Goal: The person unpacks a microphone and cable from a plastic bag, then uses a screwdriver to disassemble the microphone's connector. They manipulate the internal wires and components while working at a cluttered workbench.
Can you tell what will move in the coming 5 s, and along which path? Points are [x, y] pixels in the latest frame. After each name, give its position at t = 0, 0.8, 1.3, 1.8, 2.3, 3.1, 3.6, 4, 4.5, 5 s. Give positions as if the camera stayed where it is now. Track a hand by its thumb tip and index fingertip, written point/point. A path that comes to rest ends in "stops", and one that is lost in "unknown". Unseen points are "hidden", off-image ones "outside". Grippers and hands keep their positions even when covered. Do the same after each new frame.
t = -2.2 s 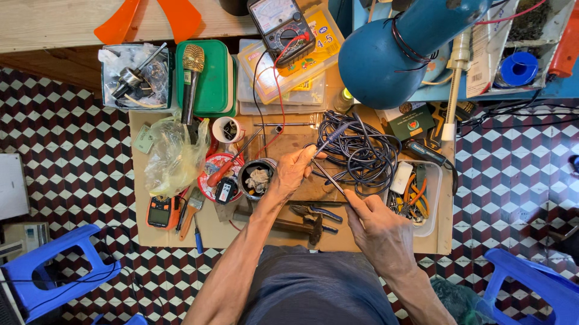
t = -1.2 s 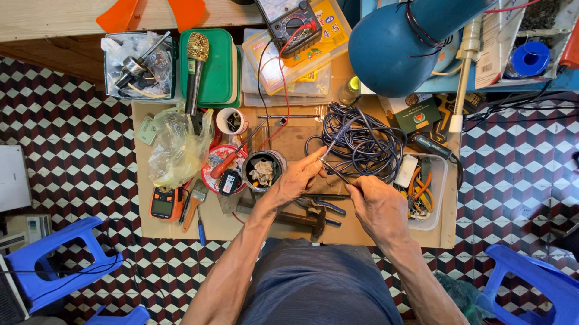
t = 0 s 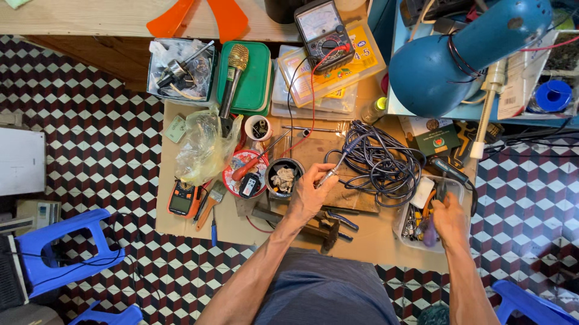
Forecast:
purple-handled screwdriver: [432, 226] hidden hidden hidden hidden hidden [419, 216] stops
navy and orange screwdriver: hidden outside outside outside outside [370, 122] [401, 187] [401, 189] [393, 198] [384, 196]
coiled dark microphone cable with metal plug: [376, 162] [383, 164] [396, 150] [376, 127] [376, 124] [360, 131] [373, 165] [371, 166] [365, 163] [366, 159]
left hand: [336, 179]/[333, 169] [324, 170]/[325, 169] [322, 149]/[322, 148] [344, 138]/[342, 137] [343, 137]/[342, 138] [313, 125]/[319, 128] [333, 154]/[341, 150] [329, 158]/[340, 152] [322, 152]/[333, 151] [318, 151]/[326, 153]
right hand: [436, 204]/[446, 196] [375, 187]/[379, 168] [303, 71]/[309, 59] outside outside [379, 119]/[382, 102] [439, 211]/[430, 196] [443, 215]/[432, 201] [421, 224]/[414, 211] [414, 216]/[406, 205]

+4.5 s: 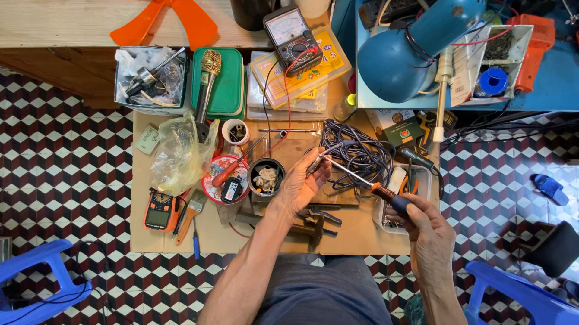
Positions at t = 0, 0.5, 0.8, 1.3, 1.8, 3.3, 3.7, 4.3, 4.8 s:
navy and orange screwdriver: [381, 191] [373, 191] [369, 188] [366, 188] [366, 195] [349, 185] [351, 170] [349, 161] [366, 185]
coiled dark microphone cable with metal plug: [353, 158] [353, 155] [353, 154] [355, 153] [356, 154] [356, 147] [360, 143] stops
left hand: [312, 151]/[321, 150] [308, 152]/[315, 153] [307, 151]/[314, 151] [307, 151]/[314, 153] [309, 152]/[315, 149] [310, 154]/[317, 151] [316, 133]/[325, 131] [314, 129]/[323, 128] [312, 152]/[319, 149]
right hand: [412, 208]/[403, 198] [404, 202]/[395, 194] [401, 198]/[391, 191] [403, 194]/[386, 192] [397, 194]/[382, 205] [349, 180]/[343, 193] [347, 158]/[339, 169] [346, 152]/[344, 152] [332, 163]/[340, 164]

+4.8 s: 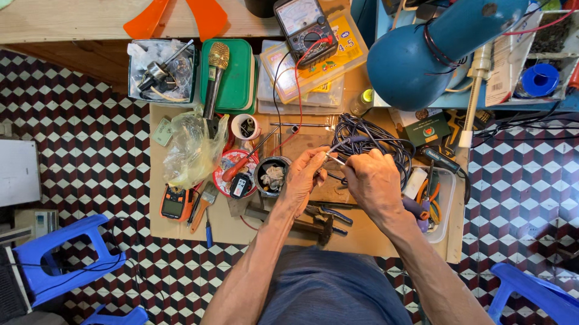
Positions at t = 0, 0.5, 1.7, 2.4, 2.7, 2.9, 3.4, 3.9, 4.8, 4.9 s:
navy and orange screwdriver: [380, 189] [355, 186] [348, 196] [349, 197] [350, 197] [354, 200] [357, 204] [345, 197] stops
coiled dark microphone cable with metal plug: [371, 144] [365, 151] [359, 152] [360, 151] [363, 150] [365, 152] stops
left hand: [320, 155]/[329, 150] [312, 164]/[318, 160] [303, 183]/[312, 172] [308, 189]/[311, 171] [311, 188]/[312, 170] [314, 188]/[314, 170] [314, 187]/[314, 172] [316, 190]/[313, 174] [323, 195]/[317, 176] [322, 194]/[318, 176]
right hand: [341, 169]/[350, 170] [335, 177]/[344, 178] [331, 192]/[337, 188] [329, 193]/[337, 190] [331, 190]/[334, 189] [332, 188]/[336, 189] [332, 190]/[335, 192] [329, 186]/[332, 186] [325, 181]/[327, 178] [325, 180]/[327, 177]

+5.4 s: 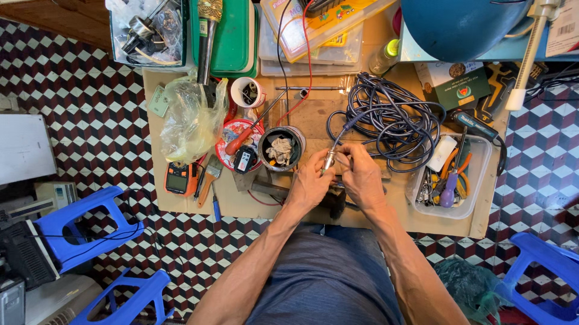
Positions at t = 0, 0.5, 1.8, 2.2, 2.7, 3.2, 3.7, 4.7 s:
navy and orange screwdriver: [358, 174] [359, 172] [380, 207] [363, 198] [360, 198] [362, 200] [358, 190] [360, 184]
left hand: [331, 169]/[328, 150] [331, 166]/[328, 150] [319, 135]/[325, 133] [318, 137]/[327, 134] [319, 138]/[326, 135] [317, 136]/[326, 137] [317, 136]/[325, 137] [322, 139]/[330, 140]
right hand: [339, 156]/[342, 150] [337, 154]/[339, 151] [363, 209]/[369, 201] [354, 206]/[355, 178] [358, 199]/[355, 177] [360, 201]/[355, 178] [350, 202]/[351, 174] [355, 183]/[357, 193]

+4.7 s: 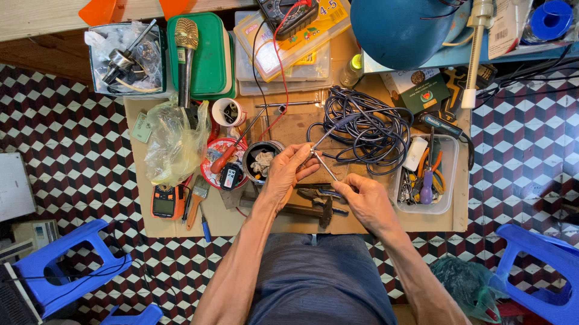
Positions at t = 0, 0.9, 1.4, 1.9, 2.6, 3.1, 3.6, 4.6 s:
navy and orange screwdriver: [344, 188] [359, 188] [368, 191] [367, 189] [370, 189] [370, 189] [369, 187] [355, 188]
left hand: [304, 148]/[312, 148] [308, 151]/[315, 152] [307, 153]/[315, 154] [305, 155]/[312, 156] [304, 156]/[311, 159] [305, 159]/[311, 162] [305, 161]/[311, 163] [301, 159]/[309, 160]
right hand: [338, 186]/[342, 196] [340, 177]/[344, 178] [339, 176]/[348, 179] [336, 175]/[343, 178] [333, 173]/[344, 173] [333, 174]/[343, 177] [332, 173]/[340, 176] [329, 172]/[337, 174]

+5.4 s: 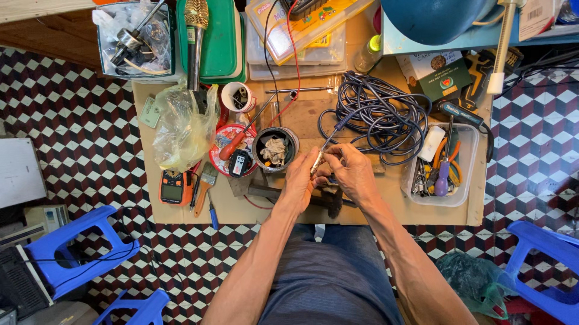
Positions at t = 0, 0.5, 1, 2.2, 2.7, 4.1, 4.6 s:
navy and orange screwdriver: [348, 176] [348, 178] [355, 180] [363, 177] [358, 175] [366, 167] [378, 164]
left hand: [313, 149]/[322, 153] [315, 150]/[322, 153] [325, 156]/[327, 149] [309, 127]/[318, 123] [306, 128]/[316, 125] [307, 132]/[316, 124] [313, 139]/[320, 130]
right hand: [327, 157]/[330, 153] [329, 153]/[330, 159] [334, 153]/[336, 157] [357, 185]/[358, 163] [359, 177]/[352, 162] [356, 161]/[358, 162] [356, 153]/[363, 153]

